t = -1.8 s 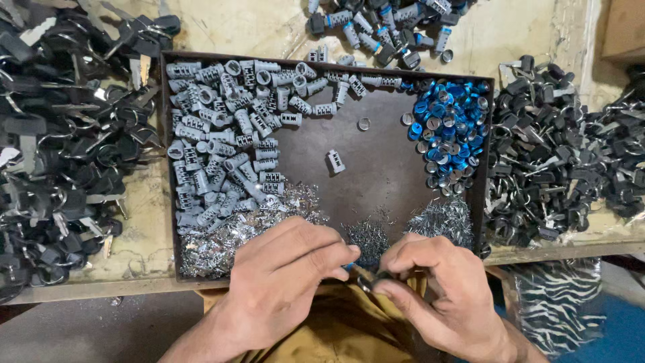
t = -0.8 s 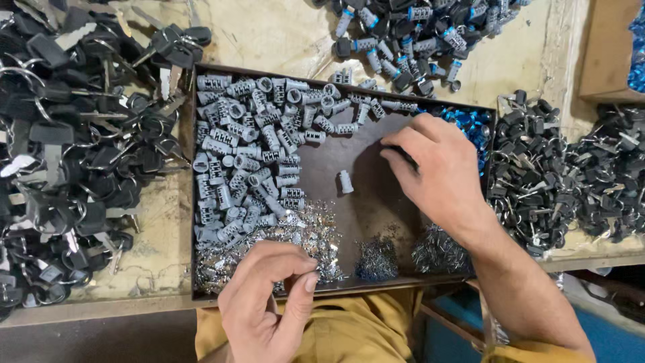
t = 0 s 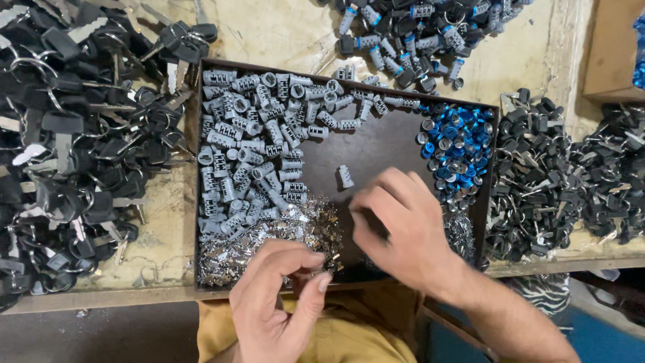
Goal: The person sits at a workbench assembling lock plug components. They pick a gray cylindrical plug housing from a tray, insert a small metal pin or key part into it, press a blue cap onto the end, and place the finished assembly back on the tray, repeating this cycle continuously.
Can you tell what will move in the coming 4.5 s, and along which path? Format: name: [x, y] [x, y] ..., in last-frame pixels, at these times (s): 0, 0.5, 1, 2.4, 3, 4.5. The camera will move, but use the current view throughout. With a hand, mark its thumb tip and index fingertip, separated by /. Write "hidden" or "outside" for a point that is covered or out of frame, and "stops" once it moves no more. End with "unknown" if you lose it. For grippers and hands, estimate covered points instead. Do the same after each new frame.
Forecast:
gray plug housing: [345, 176] [345, 176] [345, 176] [345, 176] [345, 176] [371, 247]
small metal pin: hidden hidden hidden [466, 248] [424, 283] hidden
left hand: [325, 273]/[316, 259] [376, 302]/[370, 296] [353, 276]/[344, 278] [382, 269]/[379, 269] [403, 278]/[400, 280] [354, 257]/[347, 263]
right hand: [357, 217]/[357, 206] [381, 298]/[397, 289] [387, 216]/[386, 204] [472, 254]/[474, 244] [428, 286]/[439, 279] [373, 260]/[369, 233]

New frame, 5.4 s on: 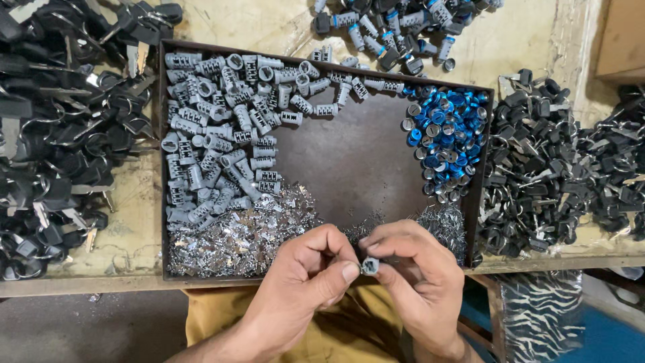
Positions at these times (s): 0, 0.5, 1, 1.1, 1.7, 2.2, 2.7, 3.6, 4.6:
gray plug housing: [370, 266] [358, 276] hidden hidden hidden [354, 271] [345, 282] hidden hidden
blue cap: hidden hidden hidden hidden hidden [366, 266] [353, 279] [367, 252] hidden
black-headed keys on ring: hidden hidden hidden hidden hidden hidden hidden [594, 192] [380, 259]
left hand: [355, 267]/[348, 271] [355, 277]/[333, 275] [352, 287]/[356, 268] [353, 278]/[359, 262] [331, 257]/[331, 250] [355, 276]/[352, 270] [354, 291]/[349, 230] [367, 257]/[365, 242] [344, 251]/[362, 239]
right hand: [373, 265]/[375, 251] [364, 276]/[370, 263] [354, 265]/[378, 253] [351, 263]/[375, 246] [441, 138]/[438, 128] [372, 276]/[369, 257] [353, 321]/[359, 272] [588, 196]/[617, 183] [378, 264]/[397, 254]

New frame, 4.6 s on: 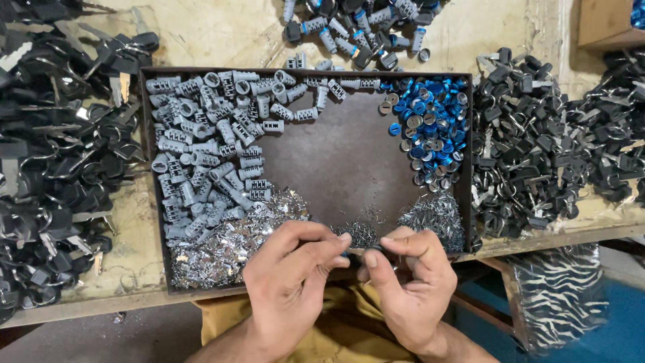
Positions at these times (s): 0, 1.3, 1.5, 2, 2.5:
gray plug housing: hidden hidden [337, 278] [324, 268] [332, 277]
blue cap: hidden [334, 278] [348, 282] [335, 274] hidden
black-headed keys on ring: [371, 253] [388, 268] [389, 277] [365, 284] [351, 291]
left hand: [333, 249]/[346, 236] [329, 263]/[337, 269] [335, 275]/[345, 281] [334, 276]/[338, 265] [336, 283]/[337, 262]
right hand: [370, 259]/[387, 247] [333, 287]/[334, 258] [336, 304]/[346, 268] [368, 275]/[353, 247] [335, 284]/[338, 222]

